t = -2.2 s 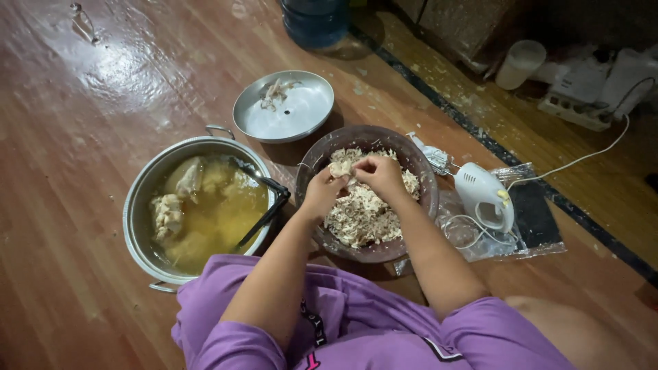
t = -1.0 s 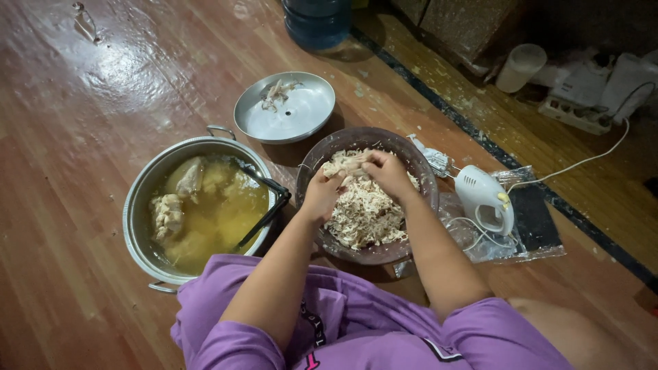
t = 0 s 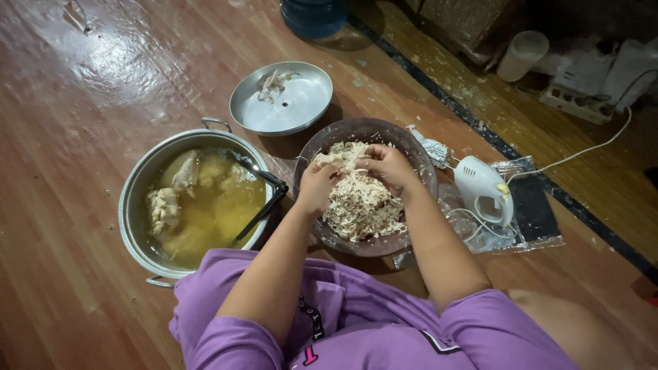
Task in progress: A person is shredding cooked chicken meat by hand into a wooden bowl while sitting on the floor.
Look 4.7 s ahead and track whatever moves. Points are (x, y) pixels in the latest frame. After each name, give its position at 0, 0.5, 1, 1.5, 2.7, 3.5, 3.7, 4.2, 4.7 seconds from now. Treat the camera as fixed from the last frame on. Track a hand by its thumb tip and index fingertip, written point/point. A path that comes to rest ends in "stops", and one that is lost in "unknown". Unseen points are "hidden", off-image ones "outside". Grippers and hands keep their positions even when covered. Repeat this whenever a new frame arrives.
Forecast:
pile of shredded chicken: (363, 201) (363, 201) (363, 201) (363, 201) (363, 201) (363, 201) (363, 201) (363, 201) (362, 185)
large chunk of cooked chicken: (335, 161) (341, 161) (341, 160) (345, 165) (343, 165) (348, 161) (348, 161) (377, 141) hidden
left hand: (337, 162)/(330, 164) (341, 167)/(339, 166) (339, 163)/(324, 157) (340, 164)/(344, 168) (344, 166)/(336, 160) stops
right hand: (356, 161)/(364, 158) (355, 161)/(364, 161) (354, 160)/(357, 156) (361, 160)/(363, 161) (356, 164)/(357, 164) (361, 156)/(361, 161) (350, 164)/(353, 162) (375, 147)/(378, 147) (381, 179)/(374, 161)

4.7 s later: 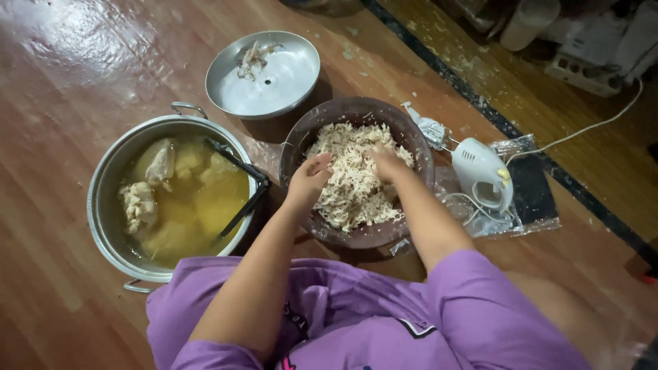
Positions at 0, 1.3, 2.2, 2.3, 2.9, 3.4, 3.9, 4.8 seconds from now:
pile of shredded chicken: (356, 178) (355, 210) (355, 210) (355, 210) (355, 210) (355, 210) (355, 210) (355, 183)
right hand: (376, 169)/(368, 149) (343, 171)/(345, 160) (337, 178)/(336, 168) (341, 166)/(341, 163) (353, 159)/(346, 153) (352, 163)/(349, 158) (350, 165)/(342, 157) (376, 204)/(368, 181)

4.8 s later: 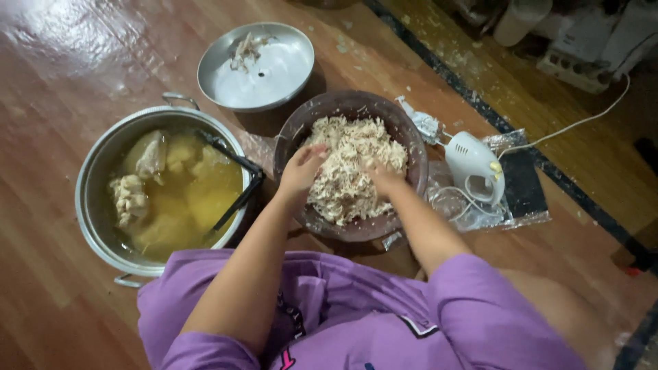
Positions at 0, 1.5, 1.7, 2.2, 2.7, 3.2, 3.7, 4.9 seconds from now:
small piece of cooked chicken: hidden hidden hidden hidden hidden hidden (354, 135) (333, 147)
left hand: (325, 154)/(323, 148) (311, 153)/(308, 147) (314, 157)/(312, 152) (319, 159)/(317, 154) (317, 156)/(315, 152) (313, 150)/(312, 146) (317, 153)/(313, 147) (333, 157)/(326, 151)
right hand: (370, 191)/(362, 169) (381, 188)/(383, 181) (376, 169)/(375, 159) (363, 194)/(364, 172) (343, 165)/(335, 154) (363, 132)/(357, 125) (353, 141)/(357, 135) (343, 153)/(339, 148)

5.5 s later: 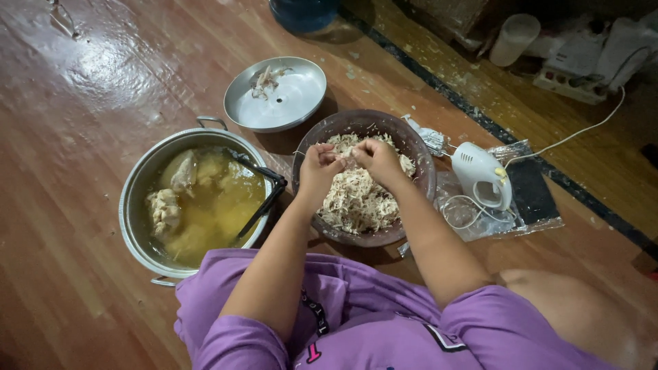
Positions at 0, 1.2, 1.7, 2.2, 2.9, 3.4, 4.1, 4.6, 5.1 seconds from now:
pile of shredded chicken: (359, 192) (355, 180) (354, 176) (353, 174) (353, 174) (354, 177) (353, 180) (355, 192) (355, 192)
clump of cooked chicken meat: hidden hidden hidden hidden hidden hidden (382, 194) (377, 177) (333, 153)
left hand: (341, 161)/(328, 149) (322, 159)/(315, 148) (325, 161)/(321, 154) (323, 162)/(319, 155) (322, 161)/(317, 154) (322, 162)/(318, 156) (319, 164)/(315, 158) (320, 166)/(317, 161) (326, 160)/(320, 156)
right hand: (357, 154)/(353, 153) (371, 219)/(375, 213) (378, 155)/(384, 159) (365, 148)/(367, 138) (370, 143)/(369, 137) (367, 162)/(365, 161) (387, 190)/(388, 186) (384, 179)/(379, 169) (346, 154)/(336, 141)

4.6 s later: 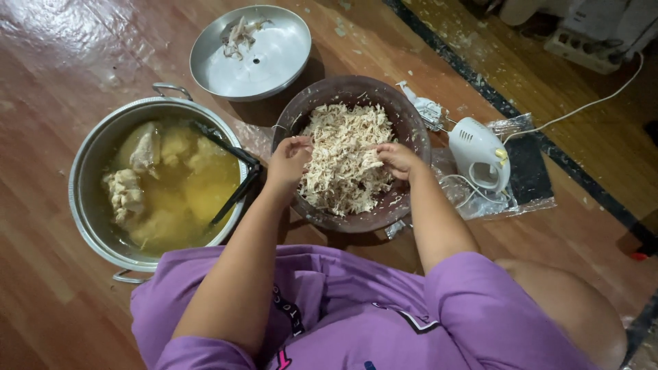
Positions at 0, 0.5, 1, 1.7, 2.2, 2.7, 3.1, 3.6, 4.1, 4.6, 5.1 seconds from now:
clump of cooked chicken meat: (372, 158) (323, 135) (322, 131) (330, 142) (327, 141) (324, 142) (328, 138) (327, 139) (327, 139) (330, 142) (333, 143)
left hand: (308, 149)/(304, 142) (315, 142)/(308, 136) (324, 139)/(319, 124) (332, 142)/(323, 141) (322, 145)/(319, 141) (321, 143)/(323, 141) (322, 150)/(322, 150) (320, 149)/(311, 141) (321, 146)/(320, 146) (318, 152)/(318, 142) (324, 151)/(321, 145)
right hand: (380, 161)/(374, 149) (339, 137)/(327, 121) (327, 144)/(323, 125) (335, 153)/(338, 144) (337, 147)/(336, 135) (334, 143)/(333, 136) (343, 136)/(339, 129) (342, 142)/(328, 131) (331, 156)/(331, 151) (326, 160)/(326, 146) (331, 157)/(336, 153)

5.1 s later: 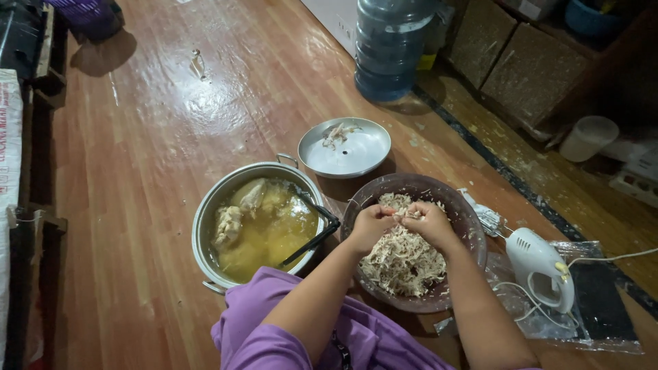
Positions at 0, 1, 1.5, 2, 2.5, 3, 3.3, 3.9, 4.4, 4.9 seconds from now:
left hand: (396, 218)/(393, 214) (400, 217)/(396, 213) (395, 218)/(395, 208) (407, 213)/(401, 206) (405, 213)/(401, 207) (403, 214)/(396, 202) (402, 221)/(400, 220) (402, 223)/(402, 220) (396, 231)/(402, 229) (405, 221)/(401, 222)
right hand: (401, 224)/(406, 222) (409, 217)/(409, 217) (427, 209)/(422, 197) (412, 216)/(410, 210) (424, 207)/(423, 204) (411, 221)/(411, 216) (413, 218)/(413, 217) (410, 224)/(409, 220) (402, 231)/(400, 222) (407, 220)/(409, 216)

